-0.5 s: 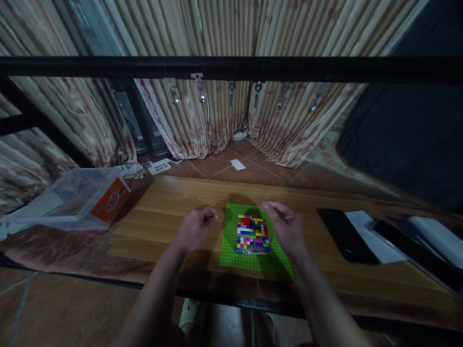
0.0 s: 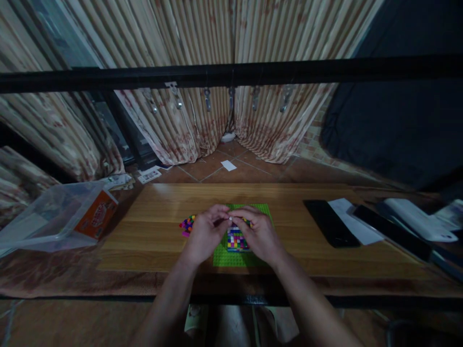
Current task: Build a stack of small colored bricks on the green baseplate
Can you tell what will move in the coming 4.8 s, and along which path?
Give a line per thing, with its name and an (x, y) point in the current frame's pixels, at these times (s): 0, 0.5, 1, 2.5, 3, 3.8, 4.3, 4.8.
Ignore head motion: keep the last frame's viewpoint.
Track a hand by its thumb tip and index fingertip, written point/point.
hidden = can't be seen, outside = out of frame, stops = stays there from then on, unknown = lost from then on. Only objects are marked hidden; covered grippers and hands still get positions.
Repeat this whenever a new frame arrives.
small white brick: (230, 219) (234, 219) (241, 219) hidden hidden hidden hidden hidden
small yellow brick: hidden hidden hidden hidden hidden (223, 211) (238, 212) (248, 212)
left hand: (233, 221)/(232, 213) (236, 220)/(234, 213) (225, 217)/(228, 214) (240, 218)/(243, 216) unknown
right hand: (234, 219)/(226, 218) (236, 222)/(229, 222) (244, 220)/(240, 222) (245, 219)/(238, 214) (245, 215)/(243, 213) (236, 216)/(234, 213) (239, 213)/(239, 212) (248, 214)/(243, 211)

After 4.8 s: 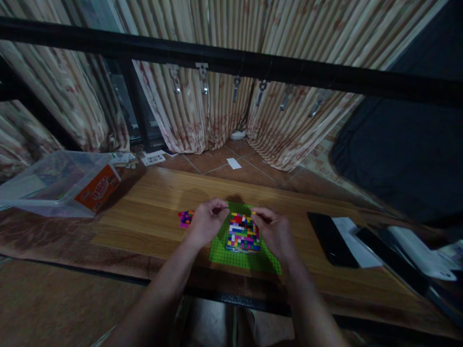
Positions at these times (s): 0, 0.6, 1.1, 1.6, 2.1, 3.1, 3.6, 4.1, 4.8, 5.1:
left hand: (229, 210)/(229, 211) (228, 213)/(229, 213) (228, 213)/(229, 213) (227, 212)/(229, 213) (227, 213)/(229, 214) (231, 217)/(234, 218) (231, 217)/(234, 218) (231, 217)/(234, 218) (233, 213)/(233, 211) (239, 212)/(238, 206)

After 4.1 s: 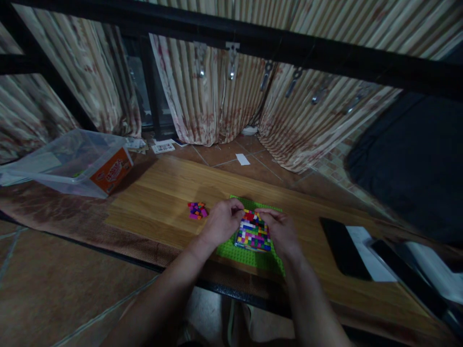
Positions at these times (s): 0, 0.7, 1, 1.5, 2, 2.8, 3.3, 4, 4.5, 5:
magenta brick: hidden hidden hidden hidden hidden (203, 213) (203, 213) (203, 213) (218, 202) (257, 213)
left hand: (242, 213)/(245, 214) (246, 209)/(244, 207) (252, 209)/(250, 202) (259, 214)/(257, 200) (238, 208)/(242, 205) (241, 215)/(249, 212) (236, 214)/(245, 208) (200, 215)/(207, 218) (218, 205)/(222, 205) (258, 216)/(259, 220)
right hand: (258, 213)/(255, 212) (263, 209)/(256, 205) (260, 209)/(255, 205) (261, 211)/(256, 209) (270, 217)/(268, 217) (256, 217)/(257, 213) (255, 217)/(255, 213) (278, 209)/(274, 210) (274, 208)/(272, 208) (259, 219)/(254, 214)

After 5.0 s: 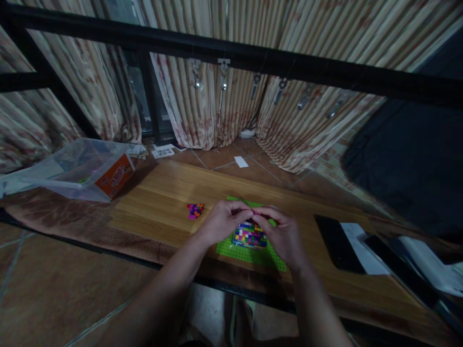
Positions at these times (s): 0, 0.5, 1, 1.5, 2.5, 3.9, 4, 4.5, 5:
magenta brick: hidden hidden (192, 217) (192, 217) (192, 217) (256, 212) (263, 213) (255, 215) (258, 214)
left hand: (253, 214)/(254, 218) (246, 203)/(249, 202) (258, 212)/(260, 207) (258, 212)/(260, 209) (190, 216)/(189, 217) (253, 205)/(249, 216) (246, 202)/(243, 209) (254, 208)/(256, 207) (258, 214)/(258, 213)
right hand: (254, 216)/(250, 213) (261, 215)/(260, 214) (260, 215)/(258, 215) (260, 215)/(256, 214) (273, 206)/(271, 207) (265, 216)/(260, 214) (270, 215)/(267, 213) (261, 217)/(260, 215) (258, 217)/(258, 212)

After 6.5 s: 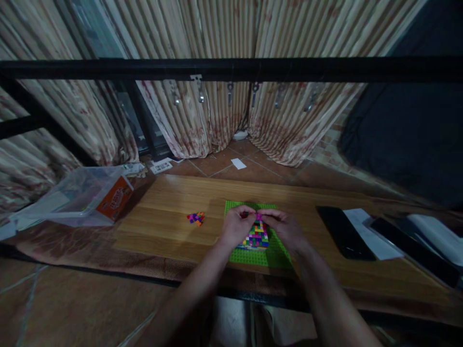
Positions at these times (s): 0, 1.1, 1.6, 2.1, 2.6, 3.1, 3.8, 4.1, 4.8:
small purple brick: hidden hidden (245, 213) (251, 211) (270, 208) (265, 214) (265, 215) hidden hidden
small pink brick: hidden hidden (242, 219) hidden hidden hidden hidden hidden (255, 210)
left hand: (257, 216)/(259, 216) (198, 218)/(201, 218) (244, 220)/(244, 215) (254, 218)/(253, 216) (247, 209)/(245, 210) (238, 206)/(237, 208) unknown
right hand: (259, 216)/(257, 214) (262, 211)/(260, 211) (248, 216)/(242, 212) (253, 215)/(250, 212) (269, 209)/(268, 207) (266, 216)/(262, 214) (264, 217)/(261, 214) (263, 217)/(260, 215) (257, 211)/(254, 214)

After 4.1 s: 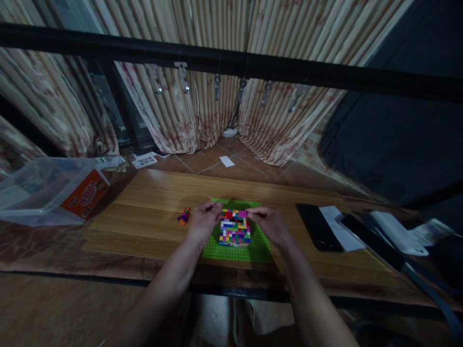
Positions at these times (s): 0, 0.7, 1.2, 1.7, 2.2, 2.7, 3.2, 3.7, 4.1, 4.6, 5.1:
small pink brick: hidden (238, 207) (248, 208) (250, 214) (248, 214) (248, 211) (247, 212) hidden hidden hidden hidden
small red-pink brick: hidden hidden hidden hidden hidden hidden hidden (231, 210) (239, 212) (251, 218) (248, 219)
right hand: (247, 214)/(244, 212) (241, 208)/(237, 211) (250, 209)/(248, 209) (248, 217)/(249, 217) (245, 216)/(249, 216) (247, 211)/(248, 214) (244, 212)/(244, 213) (249, 206)/(245, 206) (242, 212)/(240, 214) (250, 218)/(251, 220) (245, 219)/(249, 218)

